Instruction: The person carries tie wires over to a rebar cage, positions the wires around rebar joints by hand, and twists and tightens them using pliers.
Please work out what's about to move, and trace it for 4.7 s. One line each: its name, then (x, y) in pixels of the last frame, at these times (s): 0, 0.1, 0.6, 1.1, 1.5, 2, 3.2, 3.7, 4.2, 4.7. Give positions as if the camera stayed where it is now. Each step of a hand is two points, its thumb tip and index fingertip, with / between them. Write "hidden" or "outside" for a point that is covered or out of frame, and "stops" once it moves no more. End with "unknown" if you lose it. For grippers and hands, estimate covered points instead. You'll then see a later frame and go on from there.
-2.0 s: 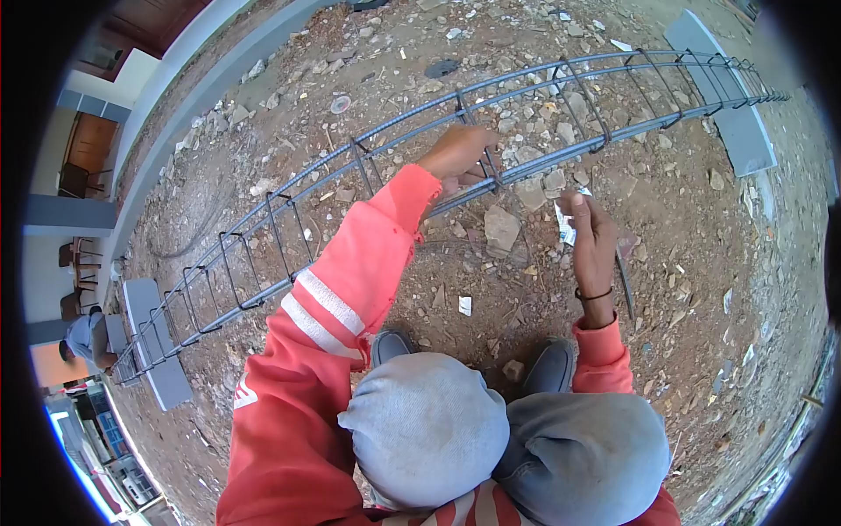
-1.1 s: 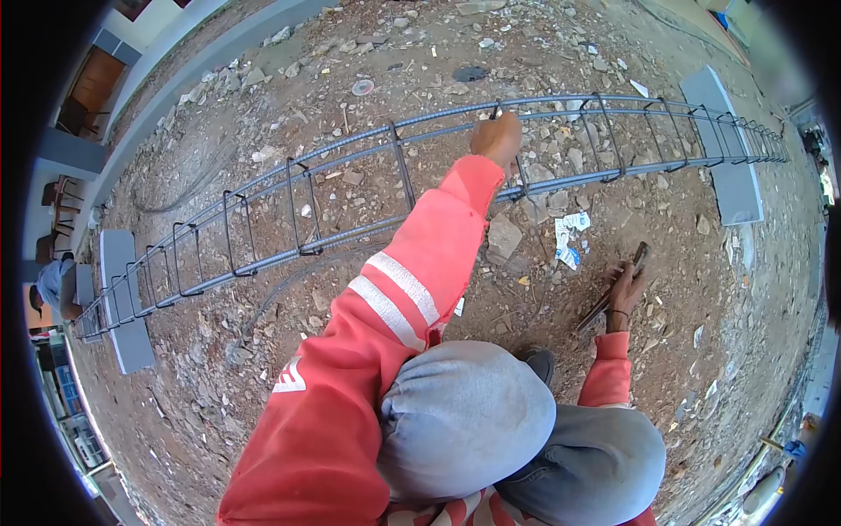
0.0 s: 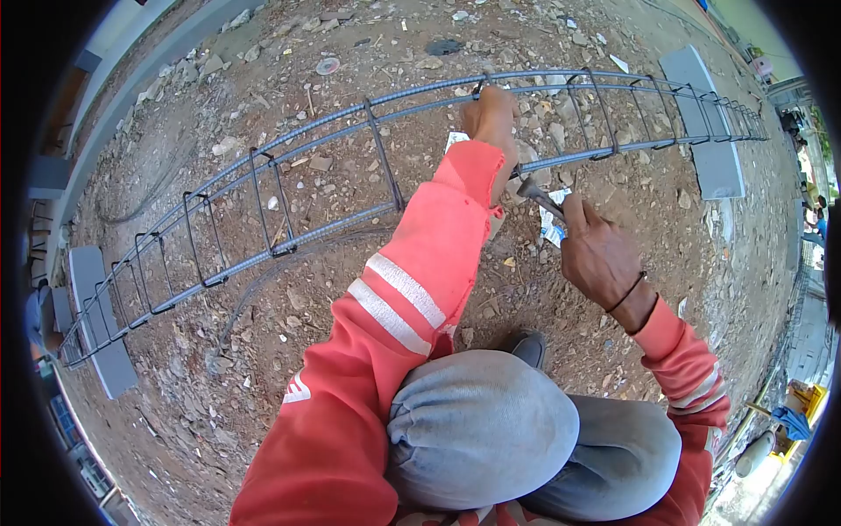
long-handled metal pliers: (549, 205) (546, 211) (558, 224) (545, 234) (550, 228) (549, 226) (522, 226) (540, 246) (539, 234) (536, 250)
thin tie wire: hidden hidden (642, 179) hidden hidden hidden (669, 227) (637, 243) (656, 229) hidden
left hand: (514, 106)/(504, 108) (509, 106)/(501, 107) (495, 107)/(496, 111) (498, 105)/(497, 112) (497, 102)/(489, 113) (491, 95)/(492, 110) (483, 104)/(483, 112) (486, 110)/(483, 111) (492, 98)/(494, 113) (496, 100)/(498, 116)
right hand: (571, 233)/(576, 215) (551, 248)/(559, 227) (561, 256)/(571, 238) (556, 287)/(546, 259) (571, 271)/(562, 251) (554, 261)/(557, 267) (509, 261)/(525, 254) (551, 307)/(533, 289) (533, 282)/(559, 286) (547, 288)/(541, 290)

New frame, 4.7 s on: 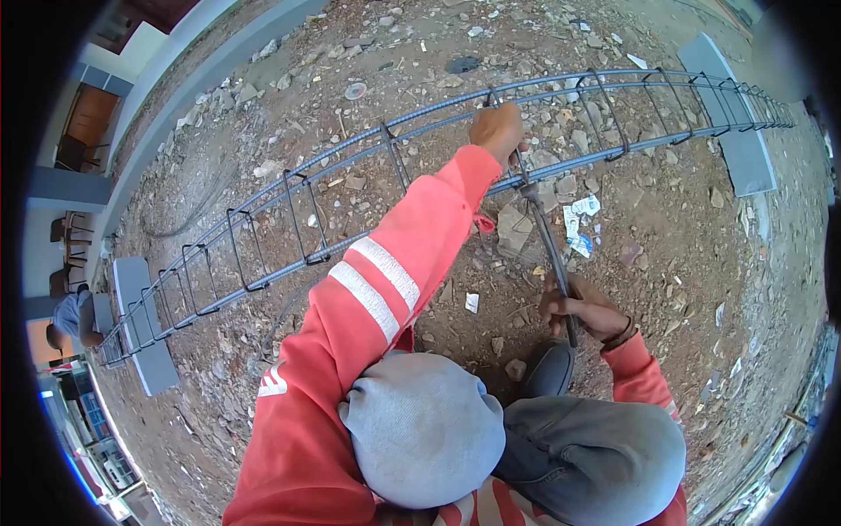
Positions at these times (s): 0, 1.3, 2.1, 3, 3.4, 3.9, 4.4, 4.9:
long-handled metal pliers: (553, 256) (568, 269) (575, 243) (592, 267) stops
thin tie wire: hidden (555, 264) (553, 199) (728, 139) (646, 37) (612, 4) outside outside
left hand: (505, 113)/(511, 128) (510, 113)/(505, 126) (577, 185)/(555, 205) (743, 108)/(747, 130) outside outside outside outside
right hand: (565, 294)/(561, 296) (568, 330)/(586, 316) (594, 283)/(591, 264) (733, 219)/(674, 185) (632, 93)/(614, 100) (759, 88)/(761, 81) outside outside

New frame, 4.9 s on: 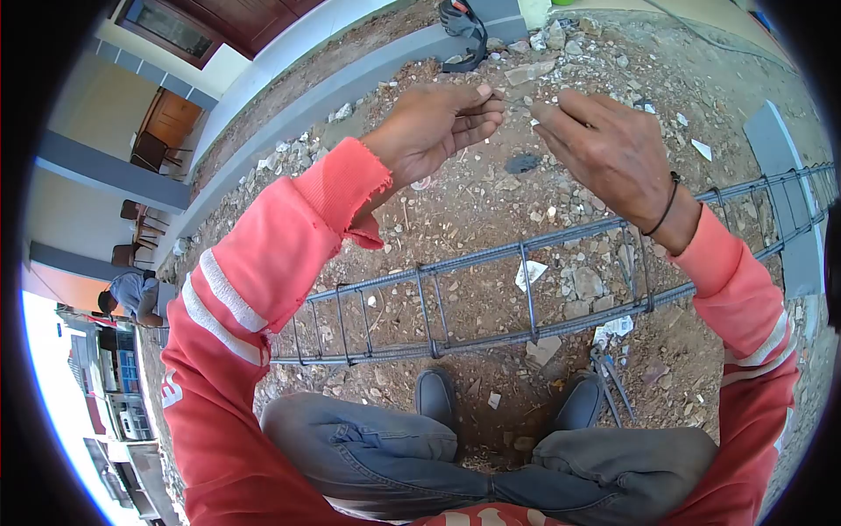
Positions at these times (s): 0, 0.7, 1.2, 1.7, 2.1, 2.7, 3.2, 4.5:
thin tie wire: (518, 105) (551, 192) (512, 238) (517, 238) (523, 224) (534, 229) (528, 243) (491, 188)
left hand: (482, 86)/(495, 101) (515, 206)/(525, 193) (498, 230)/(495, 249) (515, 222)/(517, 229) (519, 228)/(527, 221) (517, 238)/(521, 225) (516, 235)/(520, 222) (528, 226)/(487, 196)
right hand: (566, 133)/(564, 124) (577, 198)/(579, 197) (532, 256)/(541, 261) (526, 267)/(531, 263) (531, 224)/(539, 218) (554, 238)/(555, 232) (540, 294)/(539, 262) (476, 154)/(478, 127)

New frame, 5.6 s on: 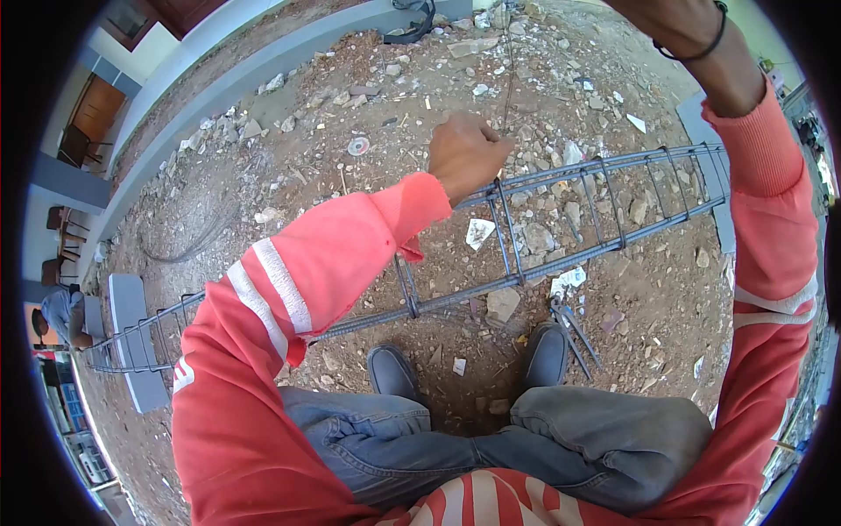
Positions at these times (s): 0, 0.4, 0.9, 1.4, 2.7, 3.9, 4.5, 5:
long-handled metal pliers: (573, 334) (573, 334) (576, 337) (628, 307) (537, 145) (531, 128) (535, 144) (534, 144)
thin tie wire: (474, 128) (480, 125) hidden hidden (542, 27) hidden hidden hidden

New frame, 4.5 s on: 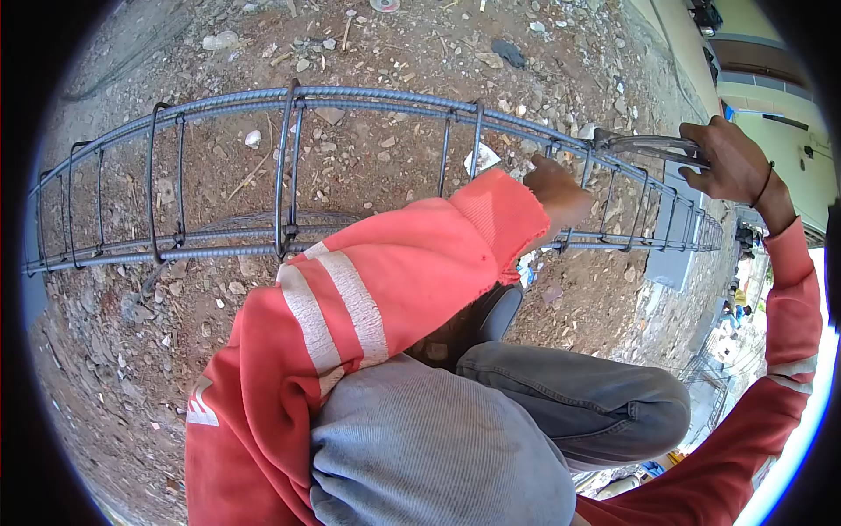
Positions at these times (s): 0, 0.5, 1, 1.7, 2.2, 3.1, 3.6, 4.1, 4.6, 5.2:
long-handled metal pliers: (650, 146) (651, 145) (649, 124) (647, 117) (647, 133) (652, 143) (650, 136) (652, 138) (650, 132) (647, 140)
right hand: (698, 167)/(697, 149) (720, 162)/(713, 146) (713, 119)/(701, 98) (696, 101)/(689, 89) (711, 124)/(708, 117) (721, 158)/(695, 108) (725, 133)/(679, 86) (723, 145)/(705, 113) (712, 126)/(699, 105) (721, 139)/(697, 103)

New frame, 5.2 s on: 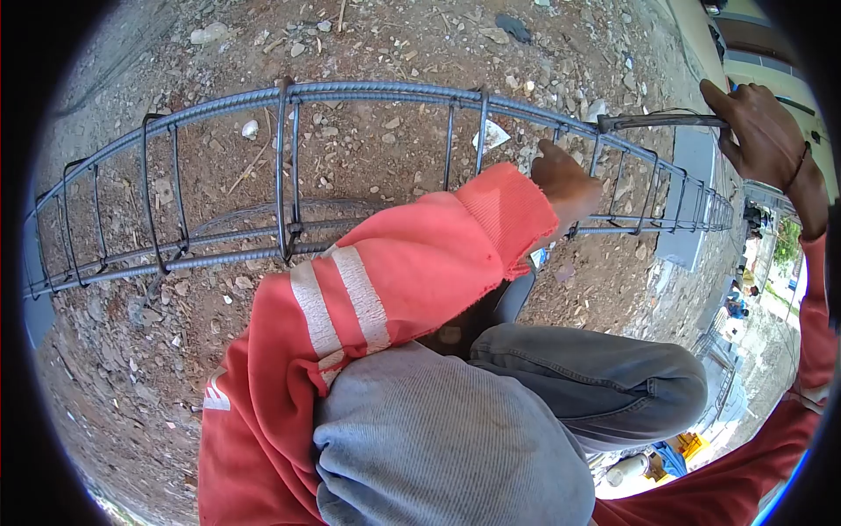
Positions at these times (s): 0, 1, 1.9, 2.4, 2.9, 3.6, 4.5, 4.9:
long-handled metal pliers: (664, 121) (671, 119) (669, 112) (674, 125) (676, 127) (697, 233) (729, 276) (697, 299)
thin tie wire: hidden hidden hidden hidden (749, 276) (736, 293) hidden hidden
left hand: (590, 192)/(546, 157) (591, 184)/(545, 152) (592, 190)/(544, 154) (597, 188)/(551, 155) (596, 176)/(565, 160) (671, 230)/(658, 212) (767, 240)/(752, 257) (735, 256)/(720, 274)
right hand: (739, 125)/(715, 86) (739, 150)/(724, 99) (724, 98)/(723, 84) (741, 175)/(740, 144) (730, 162)/(740, 142) (677, 295)/(682, 288) (730, 357)/(741, 314) (641, 322)/(627, 320)

